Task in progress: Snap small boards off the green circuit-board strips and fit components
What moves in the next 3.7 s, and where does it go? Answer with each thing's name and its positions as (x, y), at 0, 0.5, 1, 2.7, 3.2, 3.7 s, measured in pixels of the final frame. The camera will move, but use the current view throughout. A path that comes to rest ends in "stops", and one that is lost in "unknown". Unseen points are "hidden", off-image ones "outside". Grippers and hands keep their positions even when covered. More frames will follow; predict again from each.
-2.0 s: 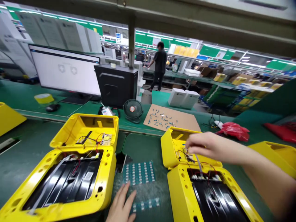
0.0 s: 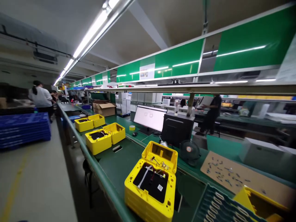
green circuit-board panel: hidden hidden outside (202, 196) (221, 202) outside

